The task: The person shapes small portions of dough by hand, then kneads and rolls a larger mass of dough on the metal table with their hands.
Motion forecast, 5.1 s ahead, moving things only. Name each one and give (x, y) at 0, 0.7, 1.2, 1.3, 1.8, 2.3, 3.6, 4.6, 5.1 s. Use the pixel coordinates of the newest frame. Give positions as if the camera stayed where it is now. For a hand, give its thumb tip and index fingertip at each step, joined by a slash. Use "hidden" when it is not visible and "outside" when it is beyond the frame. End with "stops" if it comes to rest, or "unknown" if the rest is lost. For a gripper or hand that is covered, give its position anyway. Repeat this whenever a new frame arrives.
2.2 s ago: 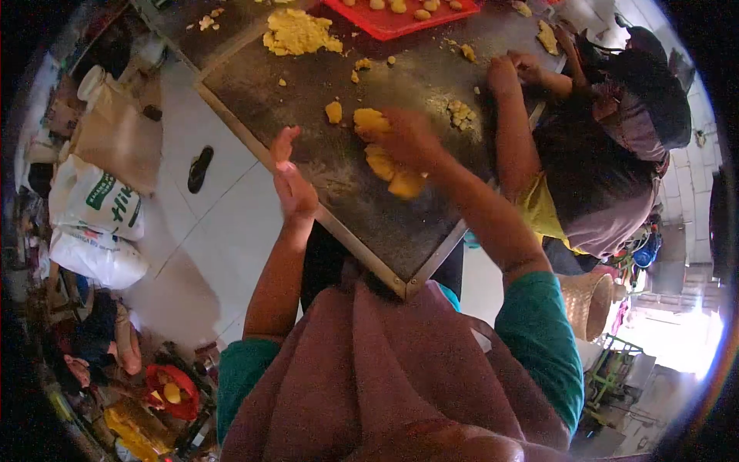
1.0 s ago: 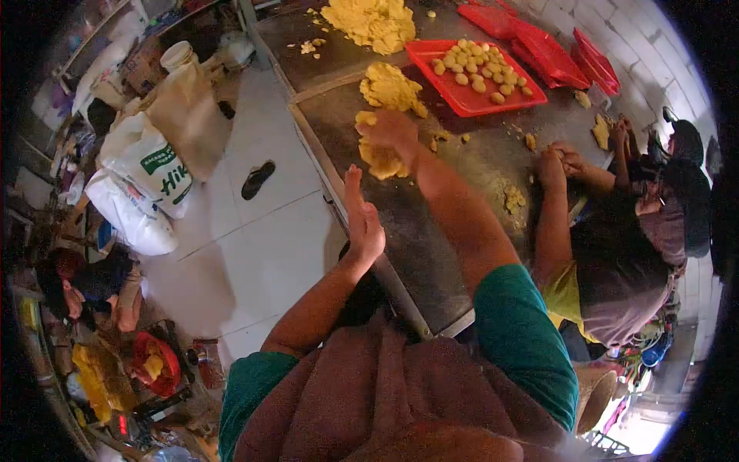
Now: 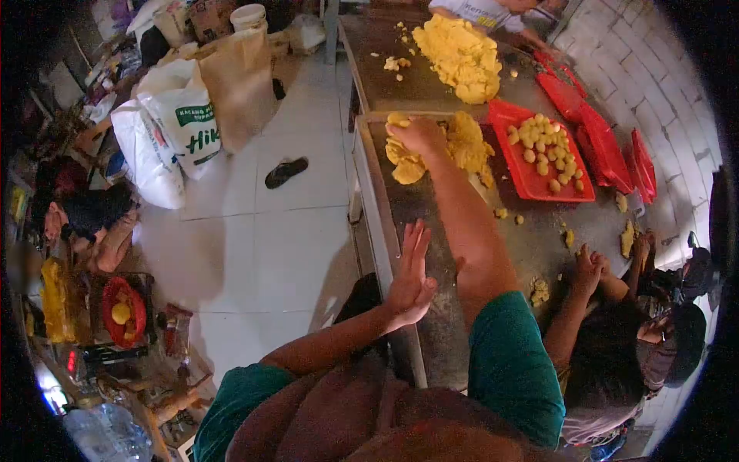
yellow dough lump: (405, 150) (474, 248) (453, 272) (450, 280) (500, 288) (491, 291) (494, 320) (487, 320) (491, 341)
left hand: (437, 285)/(423, 229) (419, 275)/(405, 228) (393, 251)/(420, 215) (432, 249)/(446, 216) (506, 316)/(509, 276) (518, 279)/(512, 269) (522, 310)/(520, 284) (495, 239)/(502, 246) (505, 336)/(511, 290)
right hand: (389, 127)/(411, 121) (462, 229)/(470, 223) (444, 262)/(462, 249) (449, 274)/(464, 258) (513, 285)/(515, 276) (523, 271)/(509, 267) (495, 313)/(501, 298) (498, 316)/(505, 311) (499, 332)/(507, 316)

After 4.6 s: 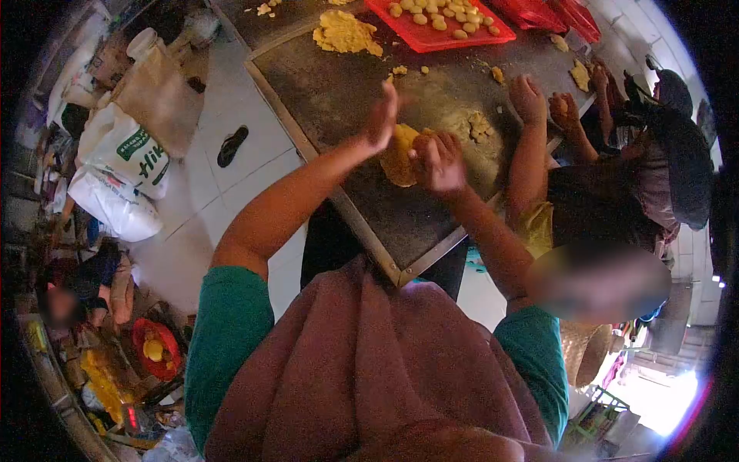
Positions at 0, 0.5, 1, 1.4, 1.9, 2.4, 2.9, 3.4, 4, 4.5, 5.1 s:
yellow dough lump: (403, 156) (421, 177) (416, 156) (420, 148) (427, 168) (441, 184) (403, 190) (389, 173) (412, 149) (399, 153) (395, 164)
left hand: (381, 84)/(404, 93) (421, 160)/(414, 117) (439, 110)/(421, 78) (421, 96)/(417, 66) (445, 111)/(451, 138) (446, 167)/(438, 167) (428, 180)/(407, 148) (405, 134)/(389, 141) (428, 146)/(409, 124) (388, 185)/(378, 135) (387, 140)/(384, 108)
right hand: (414, 149)/(417, 140) (430, 167)/(433, 150) (421, 123)/(424, 121) (420, 120)/(426, 115) (453, 148)/(454, 140) (452, 160)/(454, 140) (395, 193)/(397, 164) (390, 146)/(393, 141) (412, 138)/(417, 122) (406, 128)/(401, 124) (385, 169)/(384, 141)

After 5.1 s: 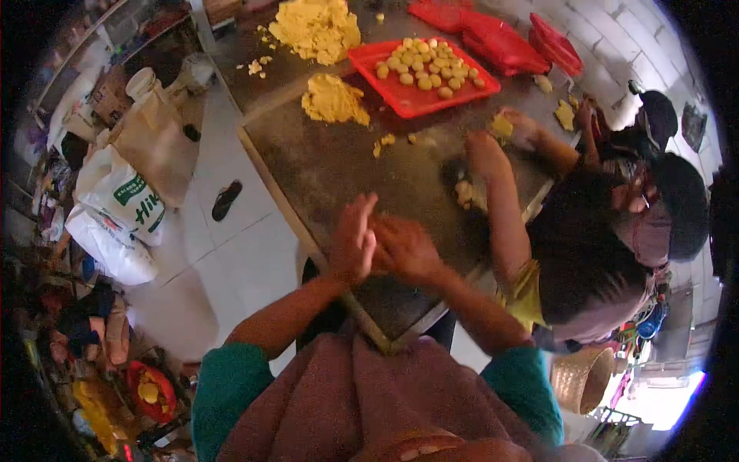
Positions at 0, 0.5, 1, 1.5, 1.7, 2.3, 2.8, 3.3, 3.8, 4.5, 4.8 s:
yellow dough lump: (381, 249) (390, 249) (377, 250) (376, 248) (376, 249) (381, 249) (383, 255) (381, 251) (392, 226) (407, 133) (409, 132)
left hand: (373, 233)/(370, 194) (389, 240)/(388, 199) (362, 226)/(365, 197) (348, 232)/(345, 213) (345, 235)/(346, 221) (368, 213)/(375, 213) (381, 239)/(380, 233) (388, 127)/(380, 130) (396, 83)/(395, 86) (405, 53)/(406, 55) (406, 52)/(406, 55)
right hand: (372, 253)/(371, 225) (378, 231)/(379, 221) (381, 222)/(385, 221) (382, 222)/(386, 224) (383, 224)/(386, 225) (382, 225)/(386, 224) (378, 231)/(382, 221) (366, 256)/(380, 228) (373, 205)/(388, 207) (411, 111)/(420, 116) (400, 146)/(409, 113)

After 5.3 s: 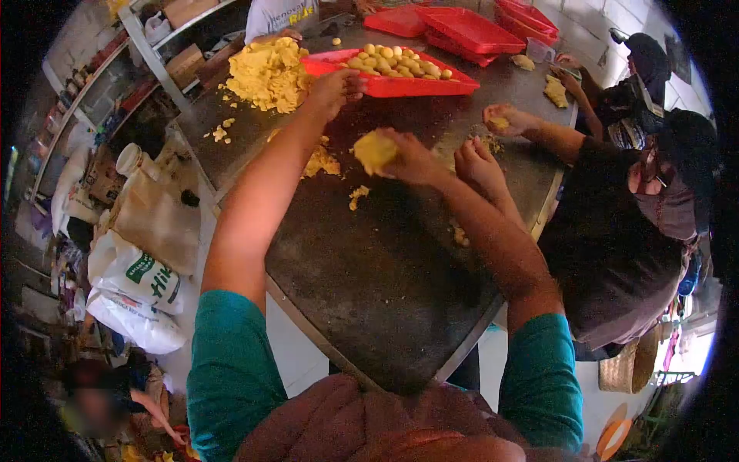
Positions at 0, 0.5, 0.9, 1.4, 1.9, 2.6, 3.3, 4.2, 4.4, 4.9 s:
yellow dough lump: (376, 152) (362, 112) (360, 146) (358, 195) (345, 222) (339, 254) (346, 249) (410, 248) (421, 242) (389, 307)
red tray of dough balls: (391, 73) (383, 72) (379, 77) (386, 92) (379, 114) stops
left hand: (351, 70)/(357, 73) (350, 75)/(357, 78) (338, 82)/(347, 88) (343, 108)/(350, 118) (312, 153)/(314, 157) (341, 327)/(318, 306) (346, 319)/(300, 290) (341, 334)/(304, 294) (340, 333)/(301, 297) (301, 355)/(290, 309)
right hand: (382, 169)/(379, 132) (353, 102)/(354, 84) (366, 158)/(363, 130) (359, 214)/(360, 178) (327, 221)/(335, 189) (328, 273)/(337, 241) (336, 256)/(342, 234) (394, 261)/(409, 233) (406, 242)/(423, 217) (380, 306)/(396, 286)

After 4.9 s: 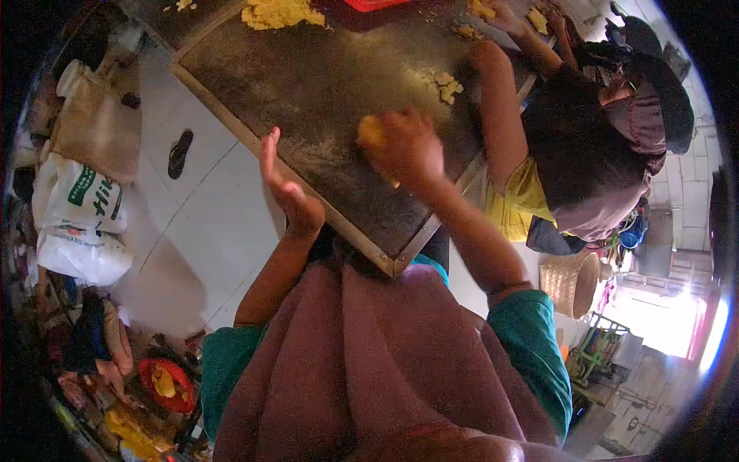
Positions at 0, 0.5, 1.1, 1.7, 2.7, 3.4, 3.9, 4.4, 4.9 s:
yellow dough lump: (379, 143) (331, 175) (399, 107) (403, 122) (404, 130) (387, 166) (383, 159) (385, 107) (384, 125)
left hand: (291, 184)/(274, 134) (273, 206)/(257, 155) (288, 181)/(287, 124) (403, 81)/(395, 101) (408, 128)/(403, 114) (383, 151)/(381, 129) (389, 112)/(378, 120) (394, 85)/(375, 81) (390, 85)/(370, 73)
right hand: (370, 141)/(387, 121) (326, 184)/(326, 153) (386, 125)/(396, 93) (416, 90)/(420, 68) (408, 115)/(404, 101) (405, 140)/(398, 129) (388, 115)/(390, 105) (398, 81)/(395, 72) (393, 95)/(387, 100)

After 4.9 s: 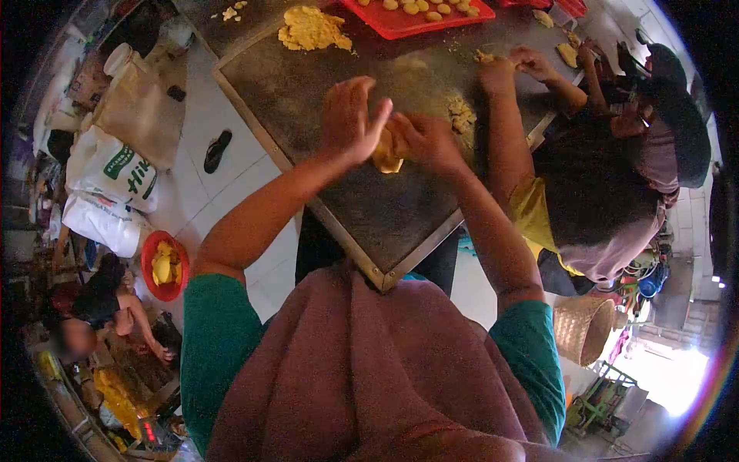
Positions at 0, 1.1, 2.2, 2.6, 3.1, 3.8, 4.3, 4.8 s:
yellow dough lump: (389, 147) (399, 161) (391, 174) (374, 180) (407, 174) (376, 140) (384, 158) (379, 148)
left hand: (391, 109)/(378, 97) (411, 186)/(392, 146) (400, 137)/(395, 132) (378, 139)/(375, 130) (416, 138)/(414, 128) (371, 117)/(368, 101) (400, 125)/(386, 124) (387, 92)/(383, 110)
right hand: (398, 119)/(396, 124) (416, 147)/(409, 136) (395, 126)/(389, 130) (378, 131)/(375, 133) (416, 129)/(413, 131) (374, 115)/(379, 120) (379, 143)/(383, 125) (386, 106)/(385, 115)

